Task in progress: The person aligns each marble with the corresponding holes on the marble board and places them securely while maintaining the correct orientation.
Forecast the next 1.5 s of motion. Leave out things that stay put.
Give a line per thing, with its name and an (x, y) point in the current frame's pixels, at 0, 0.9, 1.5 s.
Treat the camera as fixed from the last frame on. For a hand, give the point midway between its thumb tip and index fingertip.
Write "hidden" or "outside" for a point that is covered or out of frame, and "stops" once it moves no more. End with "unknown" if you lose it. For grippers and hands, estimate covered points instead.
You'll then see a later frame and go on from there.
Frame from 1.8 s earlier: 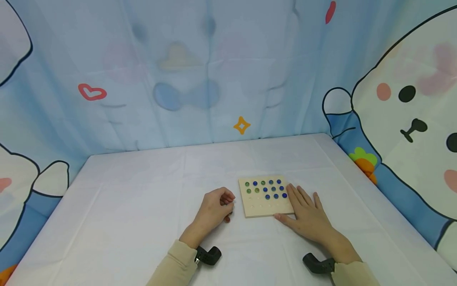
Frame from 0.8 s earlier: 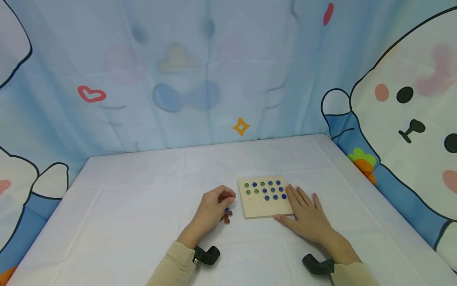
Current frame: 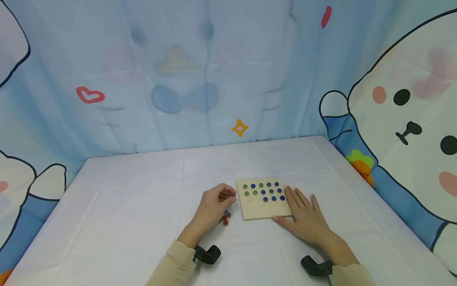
left hand: (249, 194) (261, 193) (267, 193)

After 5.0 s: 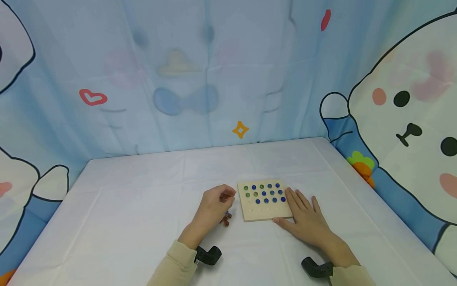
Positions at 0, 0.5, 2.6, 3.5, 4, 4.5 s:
blue glass marble: hidden (226, 212) (226, 211) hidden hidden (242, 199)
left hand: (247, 194) (240, 198) (242, 204) (246, 199) (252, 196) (256, 196)

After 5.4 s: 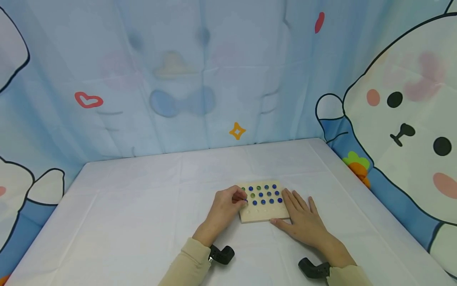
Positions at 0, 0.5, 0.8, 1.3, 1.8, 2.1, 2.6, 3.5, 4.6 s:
left hand: (258, 198) (259, 200) (259, 201) (257, 198) (251, 196) (247, 196) (241, 198) (232, 208) (233, 212)

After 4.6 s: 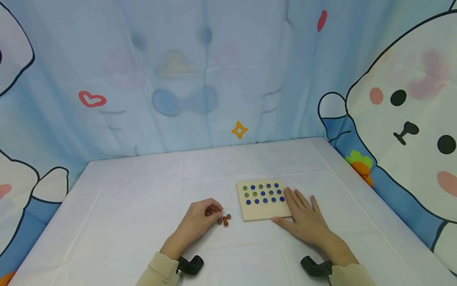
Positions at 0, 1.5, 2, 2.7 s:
left hand: (235, 210) (248, 198) (262, 197) (278, 197)

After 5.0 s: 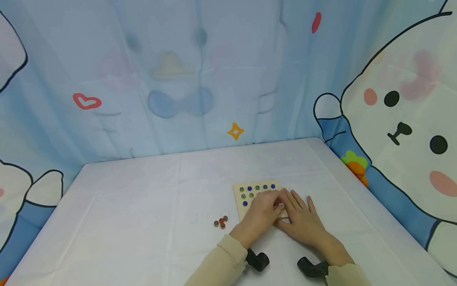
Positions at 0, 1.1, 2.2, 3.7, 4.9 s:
left hand: (294, 201) (264, 200) (235, 206) (232, 214) (251, 202)

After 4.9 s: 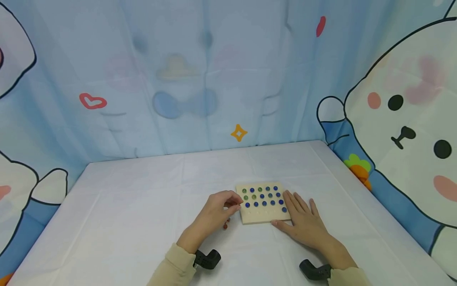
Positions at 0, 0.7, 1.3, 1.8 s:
left hand: (254, 203) (270, 202) (279, 202) (284, 202)

